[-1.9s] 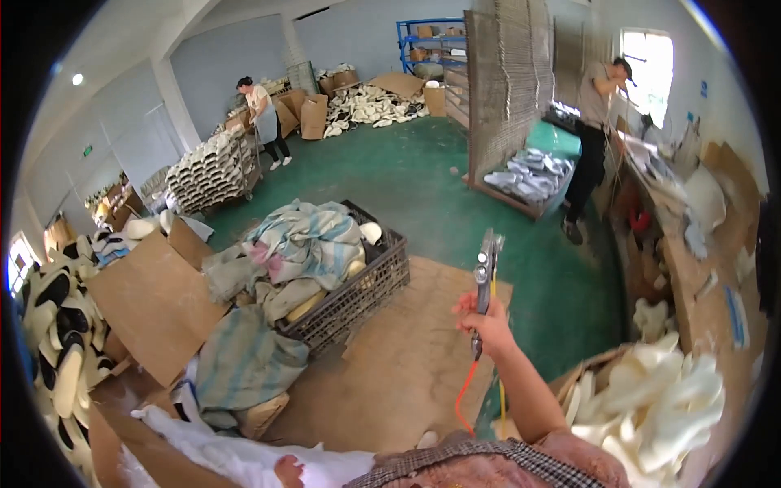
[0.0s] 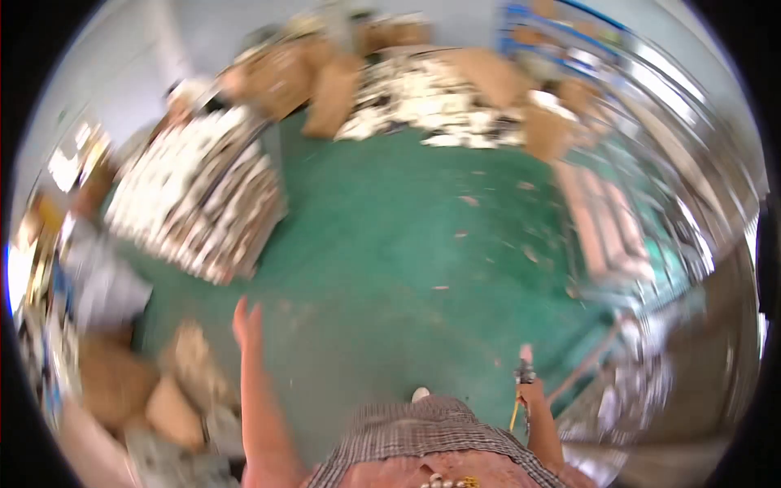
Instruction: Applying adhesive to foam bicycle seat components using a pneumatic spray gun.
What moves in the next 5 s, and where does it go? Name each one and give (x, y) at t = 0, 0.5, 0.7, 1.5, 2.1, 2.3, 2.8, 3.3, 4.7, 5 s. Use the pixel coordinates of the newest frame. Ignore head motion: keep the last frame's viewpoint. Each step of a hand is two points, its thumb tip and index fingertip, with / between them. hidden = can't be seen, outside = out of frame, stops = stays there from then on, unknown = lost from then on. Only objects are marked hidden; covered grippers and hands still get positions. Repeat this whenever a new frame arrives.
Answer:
metal spray gun: (526, 372) (488, 282) (487, 270) (488, 214) (475, 456) outside hidden hidden outside outside
cart stacked with white foam saddles: (198, 195) (193, 161) (203, 147) (209, 138) (213, 148) (191, 154) (110, 125) hidden (98, 396) (79, 358)
yellow and orange hoses: (515, 415) (457, 320) (468, 313) (483, 257) (430, 441) (437, 477) outside outside outside outside
left hand: (256, 309)/(243, 299) (214, 191)/(203, 192) (212, 188)/(203, 195) (284, 169)/(268, 158) (321, 156)/(320, 134) (335, 152)/(332, 131) (374, 183)/(361, 87) unknown
right hand: (509, 388)/(512, 389) (489, 290)/(493, 286) (481, 279)/(485, 277) (481, 224)/(482, 219) (460, 468)/(473, 458) outside unknown

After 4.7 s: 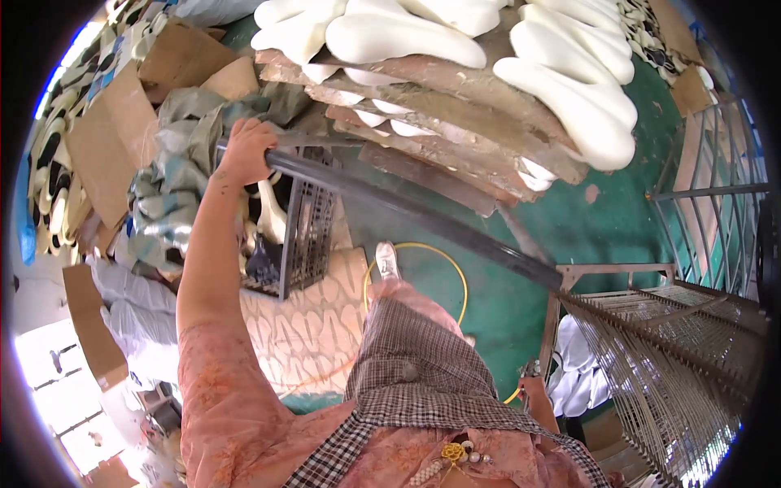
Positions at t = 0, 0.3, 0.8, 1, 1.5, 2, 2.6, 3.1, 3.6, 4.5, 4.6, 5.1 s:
metal spray gun: (531, 371) (493, 337) (485, 314) (501, 314) (480, 233) (448, 144) (485, 248) (428, 303) (414, 250) (420, 195) (406, 204) (470, 286)
cart stacked with white foam saddles: (445, 79) (328, 60) outside outside outside outside outside (264, 10) (263, 30) (228, 30) (274, 26) (283, 48)
yellow and orange hoses: (451, 266) (419, 268) (432, 226) (435, 223) (413, 204) (434, 179) (404, 205) (397, 221) (399, 213) (379, 207) (374, 203) (417, 208)
left hand: (268, 164)/(270, 154) (156, 134)/(153, 140) (187, 108)/(177, 101) (184, 94)/(180, 85) (183, 87)/(179, 83) (219, 102)/(211, 103) (320, 95)/(312, 97) (246, 145)/(244, 148) (160, 202)/(166, 196) (153, 218)/(151, 220) (154, 204)/(151, 206) (146, 191)/(142, 191)
right hand: (518, 384)/(520, 381) (488, 349)/(490, 345) (473, 322)/(475, 324) (485, 321)/(489, 321) (467, 247)/(471, 250) (436, 156)/(440, 157) (473, 260)/(477, 259) (415, 314)/(422, 309) (406, 261)/(414, 257) (411, 210)/(415, 207) (398, 218)/(403, 213) (454, 312)/(459, 312)

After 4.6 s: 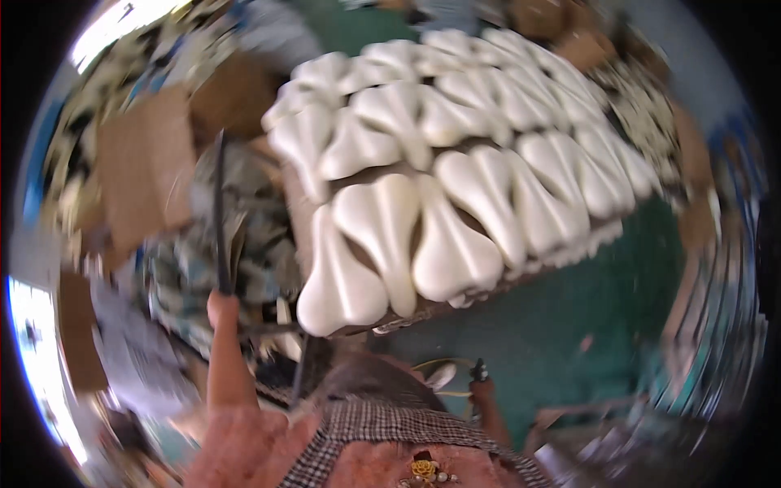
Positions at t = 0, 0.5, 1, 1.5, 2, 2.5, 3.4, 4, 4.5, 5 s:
metal spray gun: (480, 372) (508, 444) (509, 478) (477, 482) outside (416, 473) (370, 384) (199, 457) (483, 150) (313, 141)
cart stacked with white foam saddles: (445, 183) (410, 165) (371, 151) stops
yellow and orange hoses: (451, 362) (486, 375) (492, 398) outside outside outside (375, 427) (290, 487) (327, 433) (297, 352)
left hand: (225, 301)/(219, 298) (208, 263)/(202, 257) (341, 367)/(343, 356) (566, 299)/(565, 287) (664, 477)/(683, 461) (668, 472)/(680, 455) outside/(667, 487) (239, 470)/(224, 440) (300, 459)/(296, 458) (269, 363)/(258, 354)
right hand: (471, 385)/(474, 378) (491, 461)/(492, 460) (496, 479)/(496, 479) (469, 483)/(468, 483) (431, 486)/(427, 484) (416, 467)/(412, 466) (378, 375)/(371, 375) (164, 476)/(147, 468) (507, 145)/(471, 142) (310, 164)/(316, 162)

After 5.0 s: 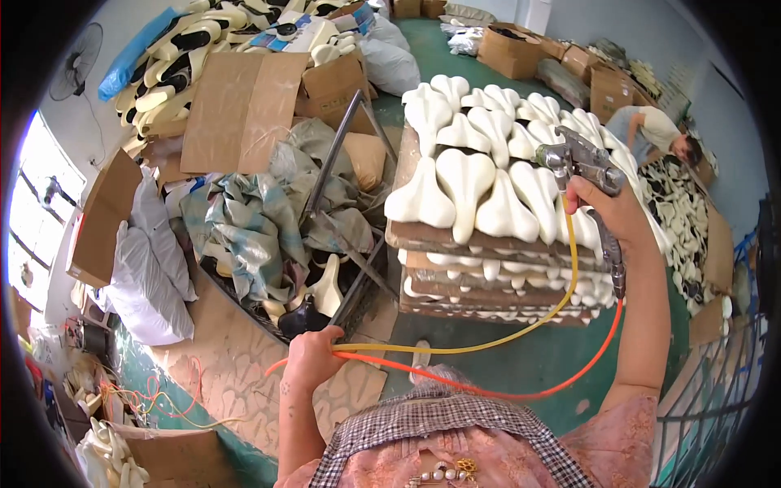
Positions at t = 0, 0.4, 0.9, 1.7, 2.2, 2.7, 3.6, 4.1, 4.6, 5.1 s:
metal spray gun: (586, 165) (529, 100) (535, 85) (545, 166) (548, 202) (566, 171) (593, 120) (603, 134) (623, 238) (653, 262)
yellow and orange hoses: (427, 362) (418, 257) (403, 249) (368, 300) (375, 304) (458, 342) (459, 284) (471, 284) (448, 348) (450, 409)
left hand: (350, 352)/(341, 334) (344, 301)/(334, 288) (341, 291)/(337, 277) (327, 314)/(331, 296) (331, 315)/(333, 298) (353, 299)/(357, 284) (389, 300)/(387, 289) (393, 311)/(391, 298) (378, 357)/(379, 342) (376, 383)/(377, 367)
right hand: (575, 183)/(571, 183) (525, 111)/(529, 120) (527, 100)/(532, 106) (538, 188)/(544, 186) (537, 216)/(550, 186) (550, 195)/(551, 161) (586, 137)/(589, 145) (596, 154)/(596, 153) (612, 262)/(611, 237) (637, 290)/(640, 277)

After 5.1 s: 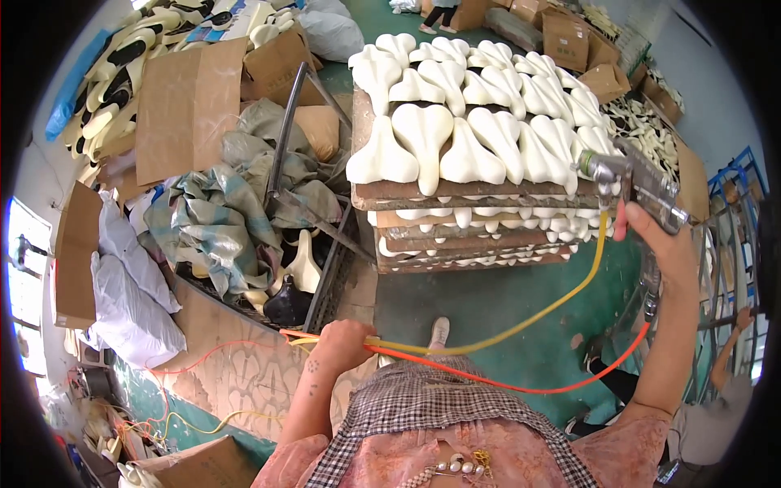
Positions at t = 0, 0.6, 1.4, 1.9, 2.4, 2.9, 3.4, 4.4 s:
metal spray gun: (637, 183) (620, 88) (646, 195) (666, 192) (649, 105) (660, 148) (676, 184) (674, 131)
yellow and orange hoses: (458, 360) (525, 279) (507, 325) (531, 338) (573, 251) (578, 255) (577, 313) (608, 255)
left hand: (375, 350)/(372, 334) (429, 313)/(421, 302) (418, 348)/(415, 338) (435, 335)/(431, 325) (486, 297)/(477, 291) (494, 297)/(485, 292) (485, 332)/(478, 323) (527, 295)/(518, 290)
right hand: (626, 211)/(626, 199) (617, 109)/(614, 106) (644, 208)/(636, 197) (661, 215)/(656, 185) (646, 113)/(647, 121) (658, 155)/(654, 144) (676, 203)/(670, 176) (672, 147)/(670, 145)

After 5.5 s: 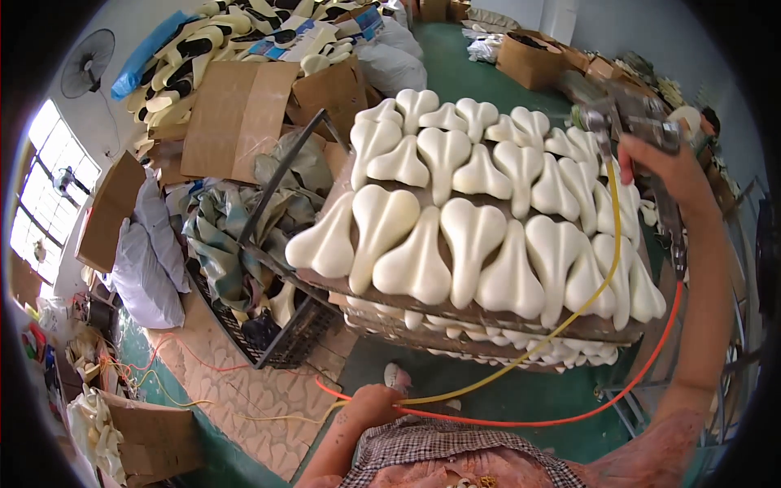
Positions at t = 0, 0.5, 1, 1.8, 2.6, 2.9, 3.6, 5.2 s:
metal spray gun: (625, 120) (461, 8) (438, 43) (511, 321) outside outside outside hidden
cart stacked with white foam saddles: (470, 226) (470, 226) (470, 226) (463, 246) (477, 231) (467, 226) (429, 211) (375, 250)
yellow and orange hoses: (476, 405) (398, 294) (369, 290) (423, 306) (292, 457) (236, 434) (227, 416) (217, 487)
left hand: (405, 411)/(397, 404) (372, 364)/(369, 355) (356, 353)/(358, 346) (234, 243)/(243, 247) (299, 312)/(299, 316) (334, 332)/(338, 335) (295, 366)/(298, 369) (262, 462)/(265, 459)
right hand: (624, 142)/(627, 164) (456, 15)/(472, 31) (442, 44)/(452, 57) (490, 341)/(495, 304) outside outside (203, 486)/outside unknown

